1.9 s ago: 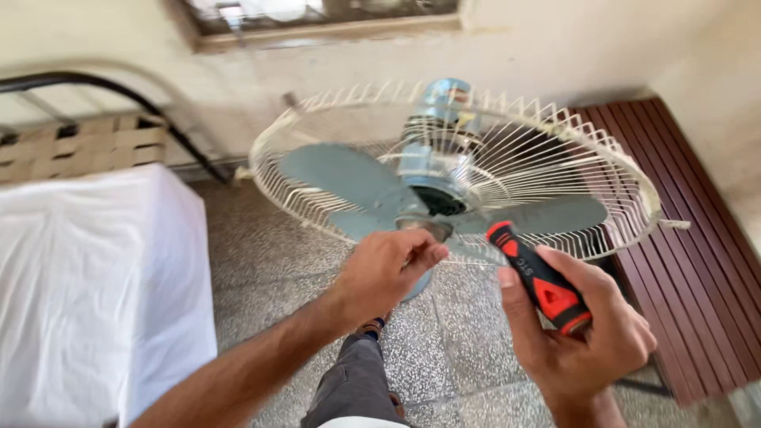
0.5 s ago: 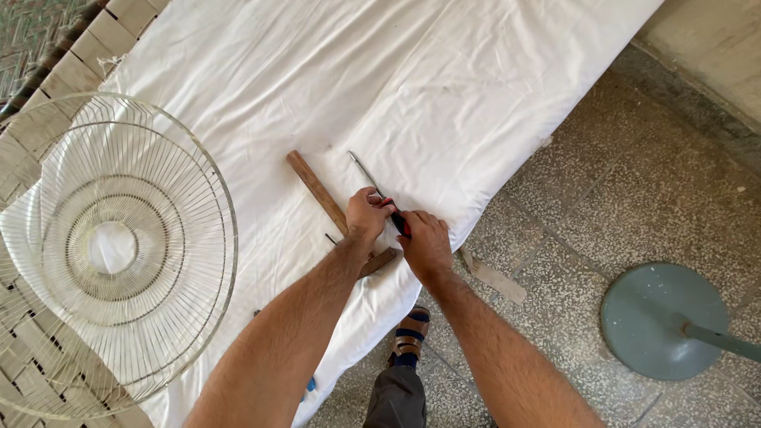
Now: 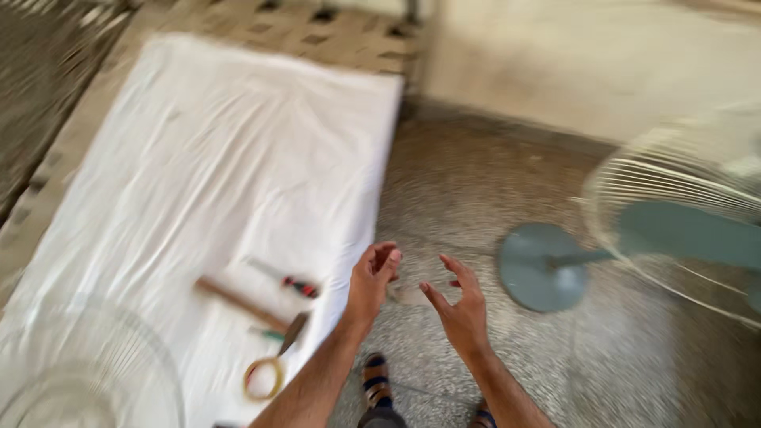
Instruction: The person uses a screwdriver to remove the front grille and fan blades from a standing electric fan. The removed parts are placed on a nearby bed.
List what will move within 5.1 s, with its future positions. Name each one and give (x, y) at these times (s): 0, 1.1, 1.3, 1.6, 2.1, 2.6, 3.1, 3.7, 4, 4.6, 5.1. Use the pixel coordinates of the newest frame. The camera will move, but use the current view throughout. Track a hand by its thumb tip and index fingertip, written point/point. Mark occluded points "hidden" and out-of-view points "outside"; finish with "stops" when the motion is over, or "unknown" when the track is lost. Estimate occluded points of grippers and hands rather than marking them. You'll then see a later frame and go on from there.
grey-green four-blade fan propeller: (731, 256) outside (758, 270) outside (760, 272) outside outside (743, 267) (729, 268) (736, 268) (744, 268)
left hand: (394, 256)/(393, 249) outside outside outside outside outside outside (722, 220)/(735, 219) (732, 214)/(734, 207) (730, 216)/(723, 208) (740, 221)/(737, 209)
right hand: (422, 286)/(441, 255) outside outside outside outside outside outside outside outside outside outside

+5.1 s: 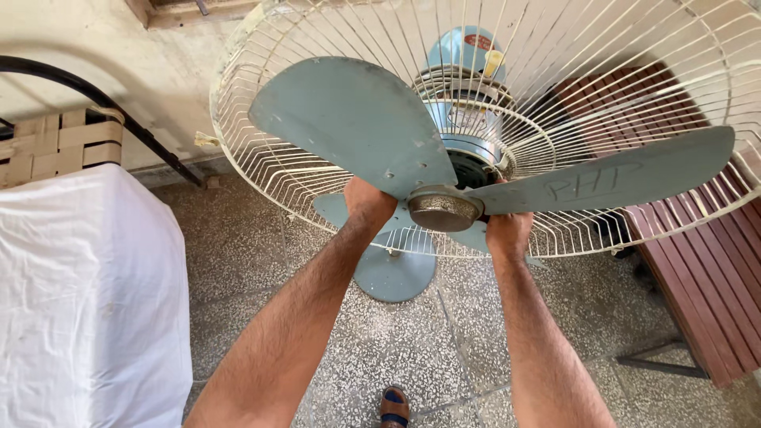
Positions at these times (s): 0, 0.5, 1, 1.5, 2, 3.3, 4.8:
grey-green four-blade fan propeller: (444, 208) (445, 205) (441, 210) (435, 209) (427, 197) (437, 202) (434, 207)
left hand: (392, 183)/(388, 174) (391, 184)/(385, 176) (388, 182)/(389, 177) (404, 230)/(429, 245) (412, 206)/(374, 175) (381, 178)/(384, 171) (374, 188)/(367, 190)
right hand: (502, 185)/(493, 184) (503, 186)/(497, 184) (499, 193)/(491, 196) (434, 223)/(467, 190) (505, 195)/(491, 191) (499, 184)/(490, 187) (487, 215)/(482, 220)

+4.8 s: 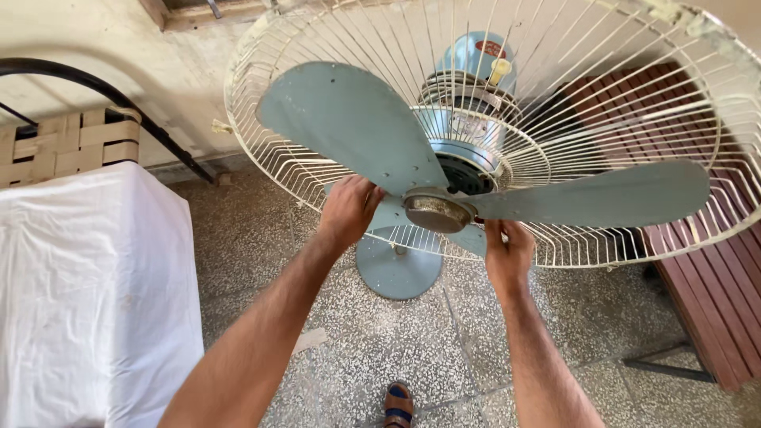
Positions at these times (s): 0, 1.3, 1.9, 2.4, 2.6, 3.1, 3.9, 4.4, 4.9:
grey-green four-blade fan propeller: (438, 210) (440, 214) (439, 212) (439, 219) (430, 224) (462, 218) (467, 204) (468, 199) (466, 198)
blue pedestal fan with rear wire grille: (461, 145) (461, 145) (461, 145) (461, 145) (461, 145) (482, 144) (482, 131) (478, 126) (474, 125)
left hand: (380, 191)/(373, 193) (426, 233)/(401, 208) (426, 226)/(402, 189) (419, 238)/(397, 209) (415, 238)/(394, 204) (478, 196)/(490, 181) (453, 158)/(517, 161) (437, 172)/(510, 156) (442, 168)/(506, 165)
right hand: (490, 219)/(486, 223) (432, 237)/(472, 201) (418, 228)/(440, 208) (427, 242)/(466, 209) (425, 249)/(457, 224) (443, 238)/(458, 198) (443, 181)/(446, 176) (445, 189)/(452, 163) (442, 187)/(445, 175)

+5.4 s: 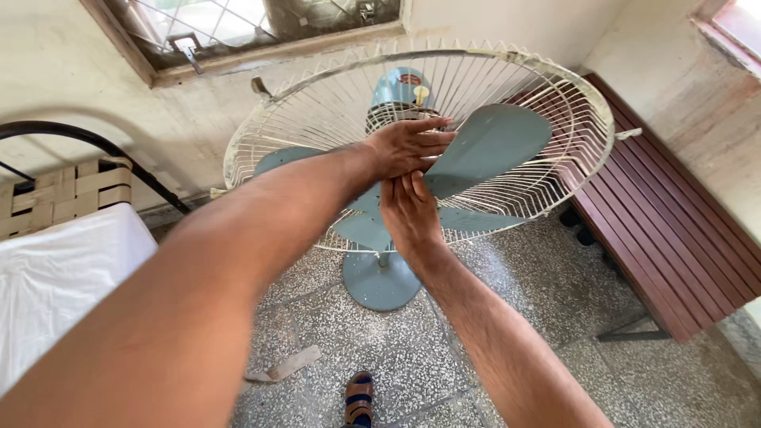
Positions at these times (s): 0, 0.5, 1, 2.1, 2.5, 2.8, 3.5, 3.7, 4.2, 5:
grey-green four-blade fan propeller: (416, 201) (409, 230) (403, 238) (410, 242) (412, 242) (413, 246) (409, 237) (410, 239) (412, 234) (413, 242)
blue pedestal fan with rear wire grille: (404, 140) (413, 171) stops
left hand: (405, 167)/(451, 162) (394, 244)/(373, 222) (387, 252)/(371, 220) (401, 265)/(387, 238) (401, 260)/(389, 230) (403, 258)/(398, 233) (399, 255)/(381, 221) (399, 254)/(380, 222) (401, 243)/(385, 218) (400, 254)/(382, 223)
right hand: (394, 198)/(395, 179) (442, 238)/(464, 234) (415, 259)/(428, 235) (423, 254)/(436, 236) (421, 261)/(444, 238) (419, 266)/(441, 240) (417, 252)/(440, 211) (424, 254)/(443, 214) (429, 245)/(438, 224) (429, 258)/(448, 220)

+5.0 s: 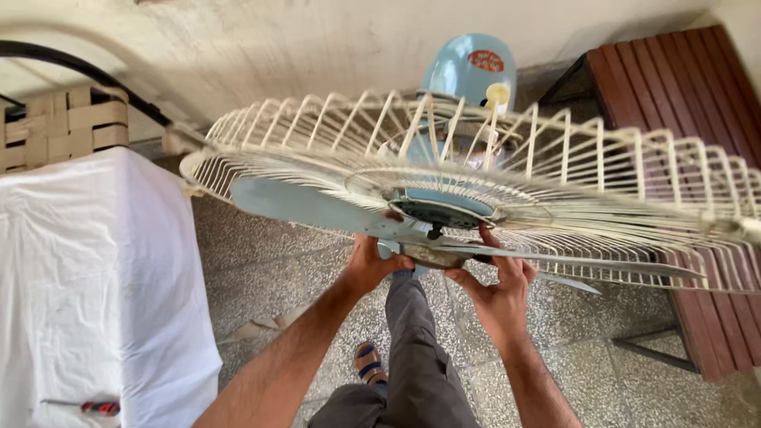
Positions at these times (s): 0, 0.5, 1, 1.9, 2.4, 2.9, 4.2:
grey-green four-blade fan propeller: (433, 252) (433, 249) (423, 244) (421, 247) (431, 258) (436, 268) (270, 422)
blue pedestal fan with rear wire grille: (452, 169) (452, 169) (452, 169) (459, 153) (465, 152) (466, 157) (396, 239)
left hand: (414, 265)/(399, 217) (413, 257)/(405, 229) (411, 232)/(404, 210) (359, 180)/(385, 191) (371, 172)/(401, 177) (377, 170)/(406, 190) (103, 419)/(156, 340)
right hand: (449, 279)/(484, 234) (447, 272)/(467, 245) (467, 256)/(471, 253) (479, 187)/(485, 188) (475, 175)/(483, 170) (468, 165)/(477, 172) (332, 394)/(342, 344)

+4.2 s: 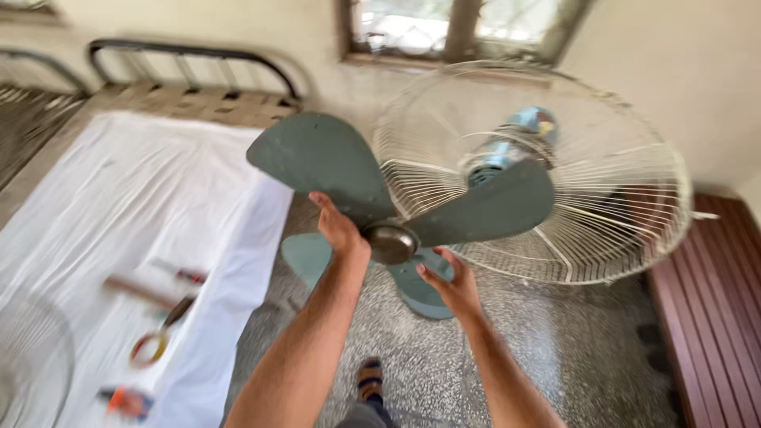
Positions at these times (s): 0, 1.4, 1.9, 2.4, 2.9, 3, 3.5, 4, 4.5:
grey-green four-blade fan propeller: (391, 241) (82, 173) (6, 171) (23, 199) (26, 222) (26, 221) outside stops
left hand: (309, 196)/(332, 190) (14, 252)/(28, 250) outside outside outside outside outside outside (12, 174)/(102, 167)
right hand: (422, 265)/(434, 246) (163, 230)/(161, 183) (117, 178)/(118, 174) (111, 212)/(111, 209) (105, 235)/(107, 229) (106, 235)/(106, 224) (77, 167)/(75, 133) (78, 151)/(92, 109) (240, 209)/(273, 171)

